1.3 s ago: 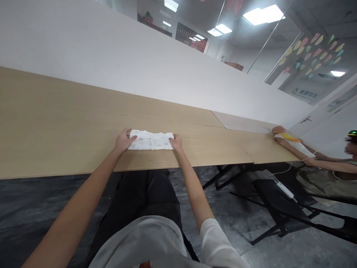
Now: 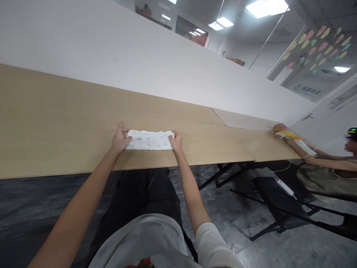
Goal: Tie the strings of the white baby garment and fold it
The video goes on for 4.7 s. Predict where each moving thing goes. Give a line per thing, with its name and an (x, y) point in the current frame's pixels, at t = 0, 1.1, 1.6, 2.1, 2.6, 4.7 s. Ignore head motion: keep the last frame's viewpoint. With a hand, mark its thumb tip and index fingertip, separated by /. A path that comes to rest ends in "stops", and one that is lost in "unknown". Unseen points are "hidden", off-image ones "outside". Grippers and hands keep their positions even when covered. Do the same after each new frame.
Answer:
left hand: (131, 137)/(122, 122) (132, 136)/(128, 126) (138, 138)/(140, 137) (138, 138)/(139, 132) unknown
right hand: (171, 137)/(171, 132) (172, 136)/(171, 134) (163, 139)/(163, 138) (169, 138)/(167, 136) (173, 138)/(173, 136) unknown

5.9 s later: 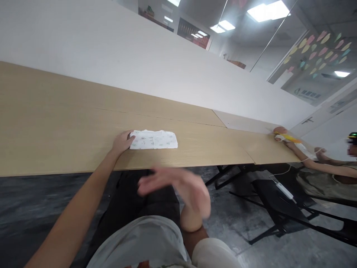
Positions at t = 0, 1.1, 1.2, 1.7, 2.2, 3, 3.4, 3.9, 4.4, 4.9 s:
white patterned baby garment: (153, 139) (154, 122) (155, 121) (157, 148) (152, 146) (153, 145) stops
left hand: (134, 136)/(133, 131) (132, 113)/(124, 112) (131, 107)/(122, 105) (130, 134)/(125, 131) unknown

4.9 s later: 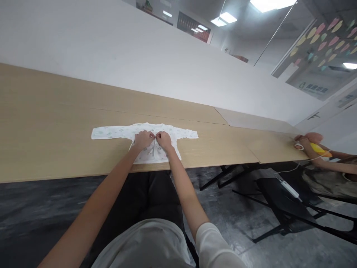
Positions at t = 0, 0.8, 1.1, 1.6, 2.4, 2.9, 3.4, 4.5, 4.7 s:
left hand: (153, 137)/(153, 138) (153, 136)/(154, 137) (154, 136)/(155, 137) (156, 136)/(156, 137) (153, 146)/(155, 146) (153, 145)/(148, 148) (156, 143)/(155, 145) (152, 132)/(155, 131) (151, 131)/(156, 127)
right hand: (157, 137)/(155, 137) (158, 136)/(155, 136) (158, 136)/(156, 134) (158, 134)/(157, 131) (158, 147)/(156, 148) (157, 147)/(156, 147) (155, 145)/(156, 148) (153, 131)/(155, 134) (151, 130)/(154, 132)

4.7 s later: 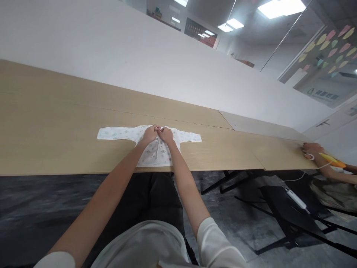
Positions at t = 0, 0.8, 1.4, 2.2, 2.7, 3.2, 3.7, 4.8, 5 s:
left hand: (155, 132)/(160, 129) (157, 133)/(160, 132) (156, 132)/(160, 130) (157, 131)/(159, 130) (156, 132)/(159, 130) (157, 132)/(158, 129) (156, 132)/(158, 129) (151, 138)/(154, 140) (151, 140)/(156, 140)
right hand: (156, 131)/(159, 133) (164, 133)/(161, 129) (162, 132)/(159, 130) (163, 132)/(161, 131) (162, 133)/(161, 130) (160, 132)/(159, 130) (161, 133)/(160, 130) (158, 134)/(158, 136) (155, 139)/(158, 140)

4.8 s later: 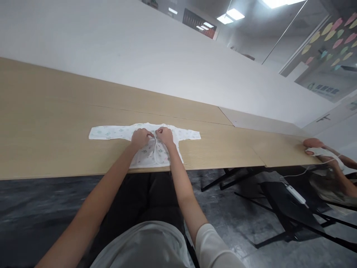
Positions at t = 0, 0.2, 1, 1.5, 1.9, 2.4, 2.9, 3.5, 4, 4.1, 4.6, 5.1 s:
right hand: (156, 132)/(156, 133) (153, 137)/(156, 138) (160, 138)/(158, 134) stops

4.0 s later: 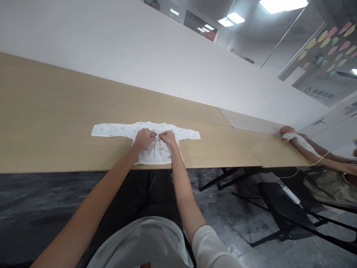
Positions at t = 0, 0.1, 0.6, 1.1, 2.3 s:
left hand: (153, 137)/(156, 136) (154, 136)/(156, 136) (151, 135)/(155, 135) (154, 137)/(156, 137) (158, 143)/(158, 144)

